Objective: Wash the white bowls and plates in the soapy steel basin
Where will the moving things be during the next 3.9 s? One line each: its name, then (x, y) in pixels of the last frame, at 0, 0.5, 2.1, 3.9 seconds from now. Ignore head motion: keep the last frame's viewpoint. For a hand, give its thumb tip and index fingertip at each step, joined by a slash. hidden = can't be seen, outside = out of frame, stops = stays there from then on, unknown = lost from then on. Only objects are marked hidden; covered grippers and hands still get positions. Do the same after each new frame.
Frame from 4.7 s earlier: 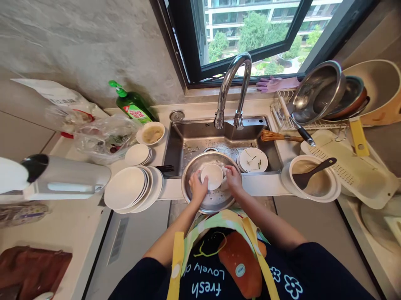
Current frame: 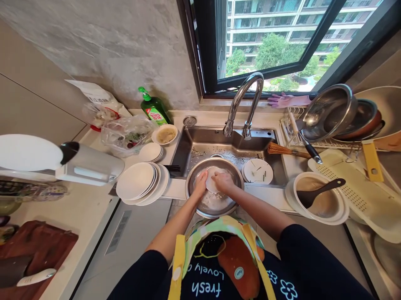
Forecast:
small white bowl: (212, 179) (214, 180) (151, 150) (149, 151)
white dishcloth: (216, 190) hidden (220, 174) hidden
left hand: (207, 171)/(210, 170) (216, 192)/(219, 179) (154, 153)/(151, 150) (247, 164)/(245, 163)
right hand: (216, 181)/(214, 181) (222, 179)/(217, 169) (200, 177)/(196, 177) unknown

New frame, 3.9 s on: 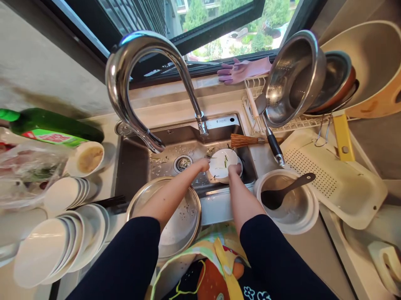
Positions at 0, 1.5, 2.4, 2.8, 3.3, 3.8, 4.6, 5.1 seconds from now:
large white bowl: (224, 165) (205, 156) (195, 168) (189, 176) (148, 211) (128, 239) (157, 218) (158, 215)
white dishcloth: hidden hidden hidden hidden hidden (172, 202) (177, 206) (158, 236)
left hand: (212, 165)/(211, 164) (188, 149)/(193, 136) (179, 155)/(186, 145) (168, 165)/(178, 154) (124, 203)/(137, 186) (109, 227)/(118, 215) (137, 212)/(148, 198) (136, 219)/(144, 205)

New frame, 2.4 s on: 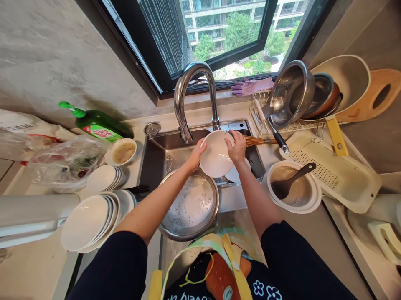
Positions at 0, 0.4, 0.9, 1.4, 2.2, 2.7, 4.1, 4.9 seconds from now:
large white bowl: (217, 154) (213, 159) (184, 181) (164, 207) (183, 197) stops
white dishcloth: hidden hidden hidden (193, 187) (196, 192) (182, 216) (197, 219) (202, 195)
left hand: (207, 142)/(209, 138) (200, 148)/(204, 143) (168, 173)/(172, 166) (151, 195)/(153, 192) (168, 190)/(173, 183) (166, 197)/(170, 189) (164, 197)/(174, 191) (173, 198)/(170, 187)
right hand: (228, 140)/(228, 134) (225, 136)/(224, 137) (229, 164)/(226, 157) (194, 197)/(189, 191) (190, 191)/(188, 188) (175, 201)/(174, 201) (186, 215)/(184, 213) (190, 208)/(184, 196)

